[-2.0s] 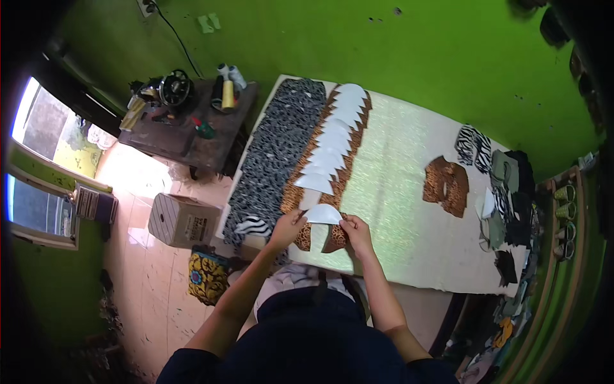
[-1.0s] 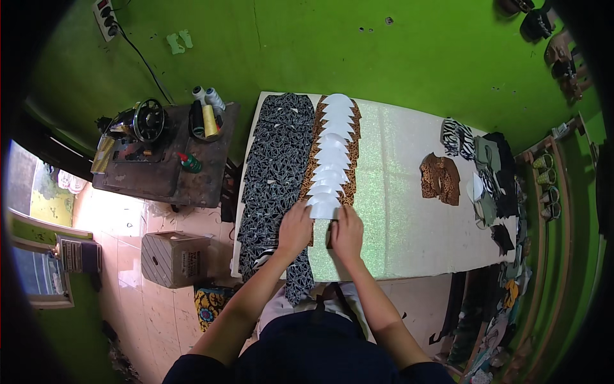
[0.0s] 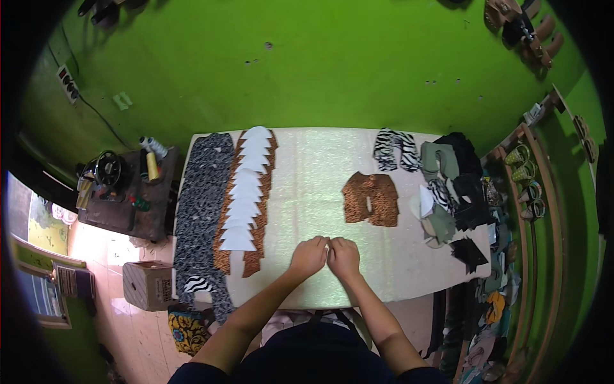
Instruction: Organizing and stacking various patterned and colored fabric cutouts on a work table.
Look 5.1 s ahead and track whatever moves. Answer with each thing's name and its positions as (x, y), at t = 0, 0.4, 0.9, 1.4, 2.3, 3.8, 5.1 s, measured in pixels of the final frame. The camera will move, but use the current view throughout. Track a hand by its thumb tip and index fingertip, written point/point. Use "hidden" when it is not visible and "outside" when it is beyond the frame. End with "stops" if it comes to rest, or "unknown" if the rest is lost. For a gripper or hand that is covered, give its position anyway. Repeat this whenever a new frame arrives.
leopard-print U-shaped cutout: hidden (367, 191) (369, 188) (371, 234) (371, 248) (372, 246) (368, 249)
white half-moon fabric piece: (426, 201) (426, 201) (426, 201) (426, 201) (424, 195) (414, 209) (369, 236)
left hand: (325, 248)/(326, 237) (358, 197)/(356, 187) (365, 191)/(363, 187) (362, 229)/(361, 225) (385, 232)/(382, 229) (404, 219)/(395, 214) (351, 243)/(346, 241)
right hand: (332, 246)/(332, 242) (380, 197)/(377, 189) (372, 189)/(375, 182) (386, 231)/(382, 224) (411, 209)/(417, 202) (408, 214)/(407, 214) (373, 240)/(375, 232)

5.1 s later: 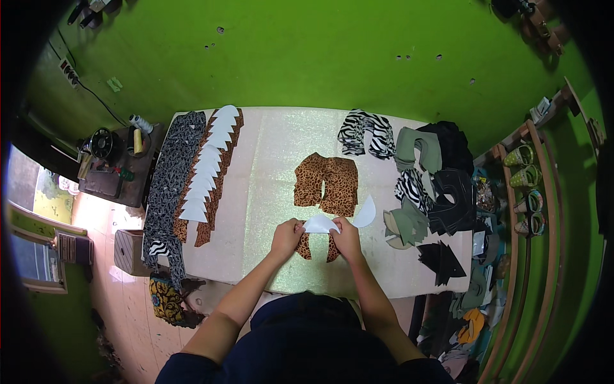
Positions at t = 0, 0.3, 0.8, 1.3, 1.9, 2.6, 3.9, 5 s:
leopard-print U-shaped cutout: (319, 238) (318, 239) (318, 239) (317, 240) (319, 241) (309, 251) (196, 235) (196, 233)
white half-moon fabric piece: (319, 225) (320, 226) (319, 226) (318, 225) (320, 227) (315, 236) (196, 223) (195, 222)
left hand: (304, 229)/(300, 227) (304, 230)/(300, 228) (305, 231)/(301, 228) (303, 232)/(292, 226) (300, 232)/(293, 227) (305, 236)/(301, 224) (192, 224)/(192, 219) (206, 242)/(201, 225)
right hand: (330, 230)/(333, 222) (331, 230)/(334, 222) (330, 232)/(335, 220) (310, 245)/(309, 231) (339, 245)/(342, 237) (330, 233)/(333, 231) (220, 228)/(225, 226) (207, 242)/(210, 224)

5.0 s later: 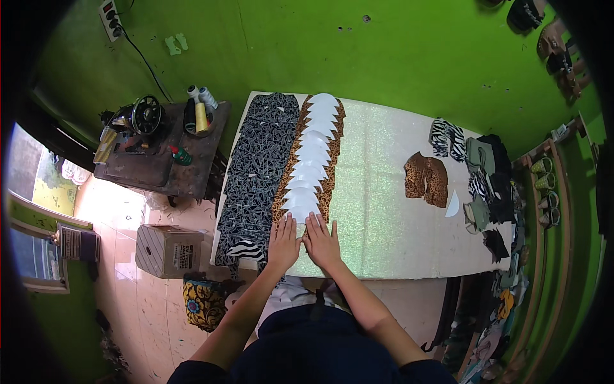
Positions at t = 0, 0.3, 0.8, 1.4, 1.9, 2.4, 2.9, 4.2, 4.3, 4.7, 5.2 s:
white half-moon fabric piece: (453, 204) (453, 204) (453, 204) (453, 204) (453, 204) (453, 204) (453, 204) (421, 220) (419, 220) (415, 221) (420, 219)
leopard-print U-shaped cutout: hidden hidden hidden (421, 172) (426, 174) (436, 175) (421, 226) (421, 233) stops
left hand: (299, 238)/(294, 219) (331, 234)/(331, 221) (417, 208)/(414, 205) (411, 176)/(408, 165) (415, 167)/(414, 163) (429, 175)/(429, 170) (408, 216)/(406, 214) (410, 219)/(408, 216) (407, 219)/(405, 217) (405, 220)/(402, 215) (410, 230)/(412, 221)
right hand: (305, 237)/(309, 218) (339, 234)/(337, 224) (425, 211)/(423, 209) (428, 173)/(436, 168) (434, 168)/(434, 170) (435, 176)/(436, 172) (428, 225)/(425, 221) (426, 222)/(425, 217) (424, 223)/(423, 218) (422, 223)/(422, 220) (418, 226)/(421, 216)

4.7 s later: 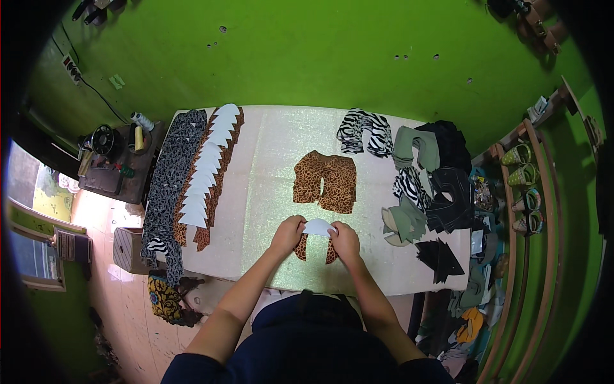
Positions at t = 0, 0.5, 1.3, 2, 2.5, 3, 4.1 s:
white half-moon fabric piece: (317, 228) (317, 226) (321, 228) (308, 229) (220, 236) (196, 227) (192, 227)
leopard-print U-shaped cutout: (317, 241) (315, 240) (319, 240) (308, 241) (226, 249) (199, 239) (191, 239)
left hand: (305, 226)/(304, 221) (308, 237)/(311, 227) (307, 242)/(307, 226) (294, 235)/(291, 230) (209, 242)/(207, 237) (189, 231)/(188, 227) (263, 249)/(267, 246)
right hand: (330, 230)/(333, 226) (317, 234)/(321, 223) (340, 246)/(344, 232) (325, 234)/(328, 230) (245, 240)/(246, 240) (217, 232)/(223, 231) (266, 253)/(269, 250)

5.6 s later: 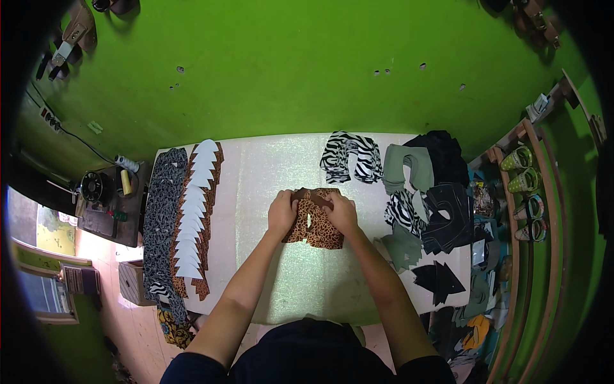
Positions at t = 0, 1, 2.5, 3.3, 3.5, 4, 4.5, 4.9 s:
leopard-print U-shaped cutout: (313, 204) (310, 266) (318, 273) stops
zebra-print half-moon piece: hidden hidden hidden hidden hidden hidden (356, 218) (334, 261)
bunch of zebra-print pieces: (404, 210) (404, 210) (404, 210) (382, 211) (363, 217) stops
left hand: (296, 200)/(293, 194) (291, 261)/(294, 260) (358, 248)/(356, 232) (374, 219)/(367, 211) (362, 226)/(353, 219) (351, 239)/(346, 230) (341, 244)/(340, 236) (329, 259)/(330, 257)
right hand: (324, 209)/(329, 197) (327, 254)/(324, 246) (399, 221)/(424, 198) (386, 219)/(390, 196) (366, 227)/(364, 202) (372, 220)/(368, 212) (356, 230)/(365, 217) (345, 266)/(339, 257)

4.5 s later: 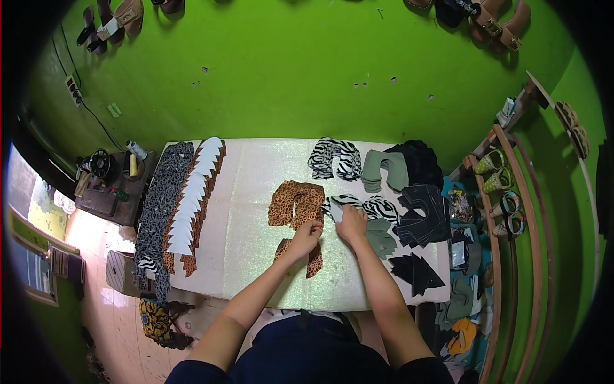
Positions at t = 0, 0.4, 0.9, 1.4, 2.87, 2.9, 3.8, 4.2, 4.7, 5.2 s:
leopard-print U-shaped cutout: (301, 252) (301, 252) (297, 256) (300, 258) (232, 200) (233, 194) (236, 152) stops
zebra-print half-moon piece: (336, 210) (314, 243) (297, 243) (299, 244) (232, 188) (233, 182) (237, 145) stops
left hand: (321, 230)/(321, 224) (310, 243)/(311, 243) (288, 248)/(285, 246) (290, 252)/(286, 247) (222, 197)/(221, 192) (220, 188)/(219, 183) (228, 153)/(226, 150) (261, 199)/(261, 200) (299, 201)/(298, 194) (293, 210)/(293, 206)
right hand: (336, 222)/(345, 211) (324, 251)/(319, 240) (311, 248)/(315, 245) (314, 250)/(324, 242) (254, 197)/(256, 195) (252, 189)/(255, 186) (254, 152)/(259, 149) (268, 198)/(270, 199) (311, 204)/(316, 195) (303, 212)/(304, 205)

